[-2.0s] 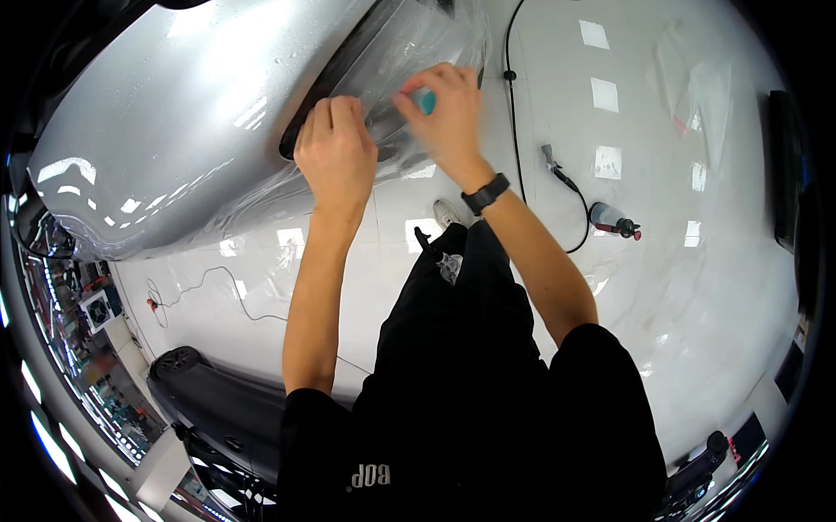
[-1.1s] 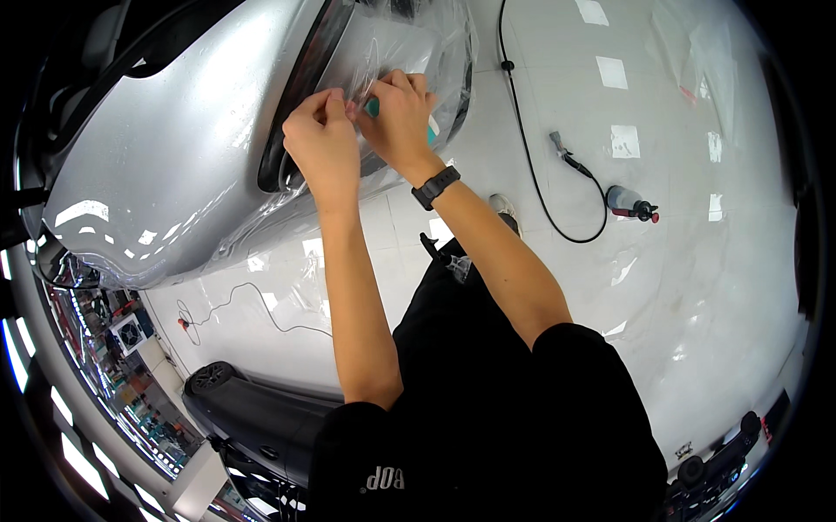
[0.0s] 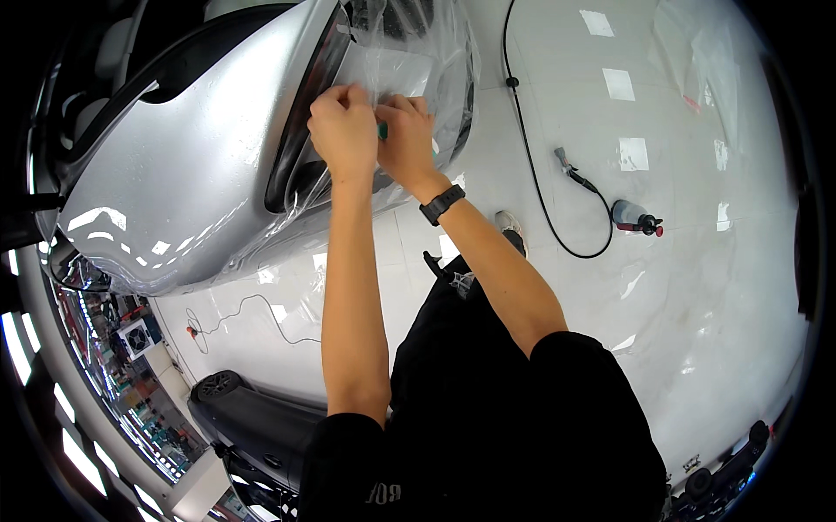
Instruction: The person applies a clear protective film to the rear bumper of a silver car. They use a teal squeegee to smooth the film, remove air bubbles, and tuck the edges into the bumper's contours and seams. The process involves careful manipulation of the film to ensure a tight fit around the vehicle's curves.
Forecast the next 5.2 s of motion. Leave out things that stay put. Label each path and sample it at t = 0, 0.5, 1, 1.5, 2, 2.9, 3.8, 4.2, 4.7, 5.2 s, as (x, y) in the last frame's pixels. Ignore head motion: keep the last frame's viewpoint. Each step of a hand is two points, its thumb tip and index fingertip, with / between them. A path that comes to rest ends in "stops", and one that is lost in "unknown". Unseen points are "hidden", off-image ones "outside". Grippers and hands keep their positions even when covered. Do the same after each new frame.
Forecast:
clear protective film: (389, 85) (398, 78) (402, 73) (375, 101) (365, 131) (364, 148) (365, 152) (365, 156) stops
teal squeegee: (398, 136) (414, 142) (429, 148) (382, 153) (380, 186) (383, 198) (395, 204) (398, 202) (400, 203) (381, 213)
left hand: (357, 86)/(354, 95) (362, 69)/(356, 73) (357, 64)/(353, 65) (302, 187)/(295, 183) (283, 209)/(281, 205) (289, 219)/(280, 223) (276, 206)/(268, 213) (277, 208)/(270, 217) (270, 204)/(260, 205) (265, 252)/(260, 242)
right hand: (365, 130)/(368, 124) (365, 130)/(369, 124) (363, 129)/(367, 125) (351, 154)/(346, 140) (335, 194)/(331, 184) (348, 198)/(333, 187) (356, 212)/(331, 188) (357, 209)/(331, 186) (356, 211)/(327, 189) (329, 227)/(301, 214)

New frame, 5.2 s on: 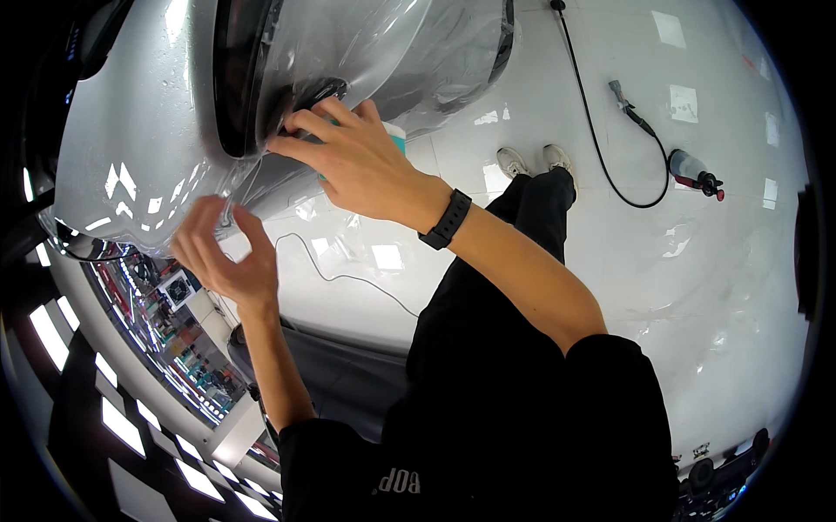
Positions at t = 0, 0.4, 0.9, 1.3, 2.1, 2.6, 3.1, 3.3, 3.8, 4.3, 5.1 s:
teal squeegee: (389, 141) (399, 133) (434, 127) (399, 134) (392, 138) (401, 130) (396, 140) (399, 143) (397, 150) (398, 153) (391, 153)
left hand: (234, 207)/(220, 197) (271, 198)/(272, 173) (282, 200)/(280, 179) (237, 162)/(235, 160) (269, 203)/(271, 185) (270, 207)/(277, 188) (239, 173)/(236, 169) (238, 165)/(237, 166) (244, 161)/(239, 165) (244, 156)/(243, 152) (294, 211)/(290, 179)
right hand: (320, 164)/(280, 151) (330, 153)/(289, 140) (369, 134)/(338, 115) (334, 153)/(295, 145) (318, 161)/(286, 146) (320, 148)/(303, 138) (325, 162)/(290, 148) (325, 164)/(288, 147) (324, 166)/(283, 146) (320, 171)/(283, 149) (315, 168)/(278, 151)

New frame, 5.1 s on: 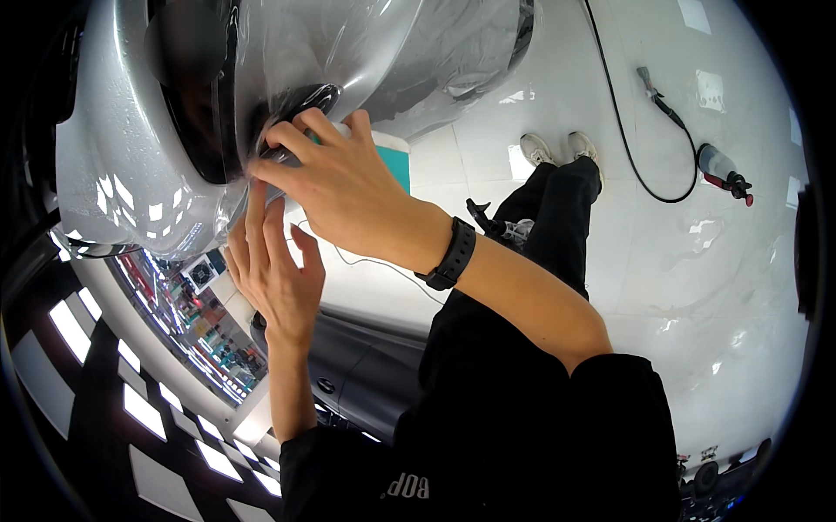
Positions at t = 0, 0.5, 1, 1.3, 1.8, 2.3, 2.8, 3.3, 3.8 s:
clear protective film: (368, 68) (342, 70) (355, 34) (363, 31) (361, 43) (357, 53) (360, 46) (333, 39) (292, 57)
teal squeegee: (391, 163) (422, 100) (579, 317) (571, 399) (512, 257) (533, 261) (561, 359) (600, 371) (639, 412)
white cigarette: hidden hidden hidden hidden hidden (602, 175) (654, 277) hidden hidden
left hand: (288, 230)/(279, 200) (284, 222)/(273, 193) (312, 223)/(277, 179) (305, 220)/(295, 198) (299, 216)/(292, 201) (276, 211)/(281, 198) (260, 208)/(231, 179) (239, 190)/(216, 196) (227, 161)/(214, 187)
right hand: (306, 183)/(263, 170) (392, 107)/(354, 51) (585, 326)/(560, 299) (559, 365)/(522, 346) (507, 324)/(478, 283) (544, 237)/(536, 202) (654, 286)/(654, 274) (649, 376)/(644, 367) (650, 364)/(646, 350)

